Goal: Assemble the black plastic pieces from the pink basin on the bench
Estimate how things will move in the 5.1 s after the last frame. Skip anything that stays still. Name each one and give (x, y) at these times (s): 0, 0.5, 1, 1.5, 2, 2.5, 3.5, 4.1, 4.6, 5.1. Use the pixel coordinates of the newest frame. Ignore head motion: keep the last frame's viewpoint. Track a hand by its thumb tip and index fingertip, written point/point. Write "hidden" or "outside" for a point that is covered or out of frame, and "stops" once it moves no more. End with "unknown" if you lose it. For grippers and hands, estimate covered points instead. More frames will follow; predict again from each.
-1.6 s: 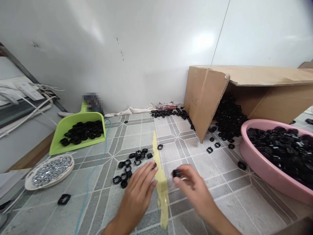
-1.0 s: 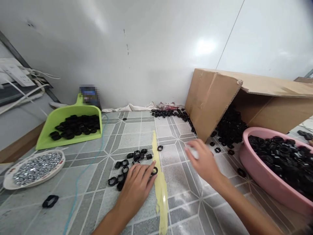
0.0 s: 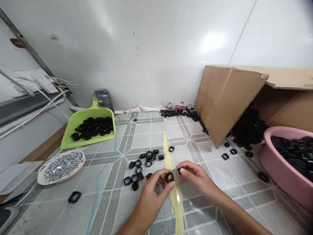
black plastic ring frame: (169, 177) (172, 181) (153, 127) (160, 122) (166, 118) (172, 174) (174, 172) (175, 170) (175, 173) (173, 175)
round black plastic insert: (180, 172) (186, 169) (185, 169) (183, 166) (187, 158) (185, 165) (175, 172) (176, 170) (176, 173) (173, 175)
left hand: (172, 183)/(171, 174) (172, 183)/(173, 179) (158, 129)/(154, 127) (166, 117)/(163, 114) (168, 119)/(166, 117) (173, 180)/(174, 174) (174, 175)/(174, 178) (175, 172)/(174, 165) (175, 170)/(177, 171) (174, 168)/(175, 179)
right hand: (180, 169)/(177, 168) (188, 164)/(185, 173) (186, 166)/(184, 172) (183, 165)/(180, 167) (188, 161)/(184, 158) (187, 169)/(181, 164) (176, 176)/(172, 173) (178, 174)/(175, 169) (181, 176)/(176, 170) (182, 181)/(172, 176)

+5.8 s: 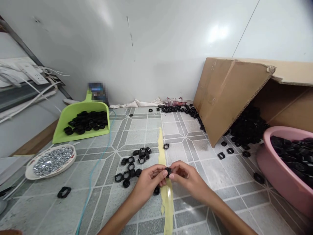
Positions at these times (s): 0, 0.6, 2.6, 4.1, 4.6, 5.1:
round black plastic insert: (156, 191) (156, 191) (168, 182) (170, 172) (172, 181) (170, 171)
black plastic ring frame: (166, 146) (166, 146) (166, 146) (172, 172) (173, 181) (171, 171)
left hand: (169, 171)/(170, 172) (169, 172)/(170, 172) (173, 188)/(172, 181) (171, 175)/(171, 173) (173, 181)/(173, 180) (171, 172)/(170, 175)
right hand: (171, 171)/(171, 174) (170, 175)/(170, 174) (231, 169)/(227, 162) (173, 177)/(172, 164) (175, 173)/(176, 189) (173, 178)/(171, 171)

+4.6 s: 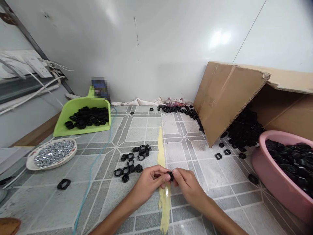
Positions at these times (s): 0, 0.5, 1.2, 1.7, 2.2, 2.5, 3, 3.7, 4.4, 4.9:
round black plastic insert: (170, 176) (169, 166) (168, 171) (168, 169) (169, 173) (166, 171) (169, 167) (169, 173) (216, 161) hidden
black plastic ring frame: (171, 176) (170, 167) (169, 171) (168, 169) (169, 173) (166, 171) (170, 167) (169, 173) (217, 162) hidden
left hand: (171, 175)/(171, 175) (170, 167)/(169, 171) (169, 168)/(169, 171) (168, 166)/(166, 173) (169, 168)/(167, 175) (167, 165)/(164, 174) (168, 166)/(167, 174) (169, 170)/(167, 177) (150, 156)/(145, 155) (143, 156)/(143, 155)
right hand: (174, 169)/(174, 184) (171, 173)/(169, 167) (168, 175)/(170, 176) (170, 176)/(167, 169) (173, 163)/(172, 183) (170, 173)/(167, 170) (170, 169)/(167, 168) (170, 166)/(169, 179) (205, 163)/(199, 157) unknown

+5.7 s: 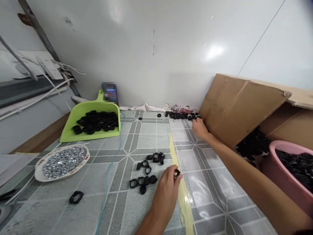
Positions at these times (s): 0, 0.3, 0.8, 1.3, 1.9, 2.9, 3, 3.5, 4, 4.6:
black plastic ring frame: (177, 173) (177, 175) (183, 175) (185, 176) (187, 179) (188, 177) (190, 178) (188, 179) (188, 182) (191, 184)
round black plastic insert: hidden (188, 172) (185, 174) (187, 175) (187, 179) (189, 176) (190, 178) (188, 178) (188, 181) (191, 184)
left hand: (180, 176)/(181, 173) (185, 178)/(184, 174) (183, 180)/(184, 167) (185, 178)/(186, 172) (189, 176)/(186, 178) (192, 180)/(188, 181) (193, 181)/(190, 183) (191, 180)/(187, 181) (192, 182)/(189, 184) (194, 187)/(192, 185)
right hand: (188, 126)/(189, 123) (187, 173)/(184, 168) (188, 179)/(185, 173) (190, 178)/(186, 172) (194, 182)/(190, 178) (192, 179)/(189, 184) (193, 175)/(191, 188) (193, 172)/(189, 183) (190, 178)/(191, 194) (194, 176)/(192, 194)

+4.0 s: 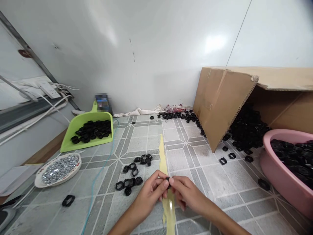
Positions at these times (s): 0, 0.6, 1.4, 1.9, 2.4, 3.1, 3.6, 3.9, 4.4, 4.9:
black plastic ring frame: hidden hidden hidden (170, 184) (170, 181) (169, 177) (170, 176) (170, 177) (168, 181) (168, 181)
round black plastic insert: hidden hidden hidden hidden (186, 122) (180, 145) (172, 175) (171, 176) (169, 180) (168, 181)
left hand: (169, 180)/(169, 183) (172, 186)/(172, 183) (145, 165)/(147, 157) (170, 187)/(170, 188) unknown

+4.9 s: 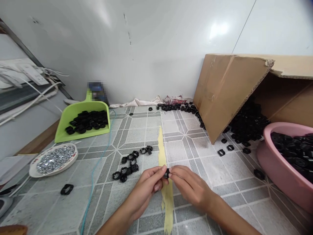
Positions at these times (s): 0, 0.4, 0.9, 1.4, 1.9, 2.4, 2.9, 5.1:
left hand: (167, 166)/(170, 177) (169, 170)/(168, 171) (170, 174)/(168, 171) (171, 174)/(170, 176) (171, 172)/(167, 174) (172, 173)/(166, 175) (171, 172)/(172, 170) (163, 165)/(161, 158)
right hand: (177, 183)/(167, 175) (175, 177)/(170, 171) (173, 174)/(169, 169) (173, 177)/(171, 177) (175, 171)/(174, 177) (173, 171)/(176, 181) (172, 173)/(173, 176) (236, 166)/(230, 158)

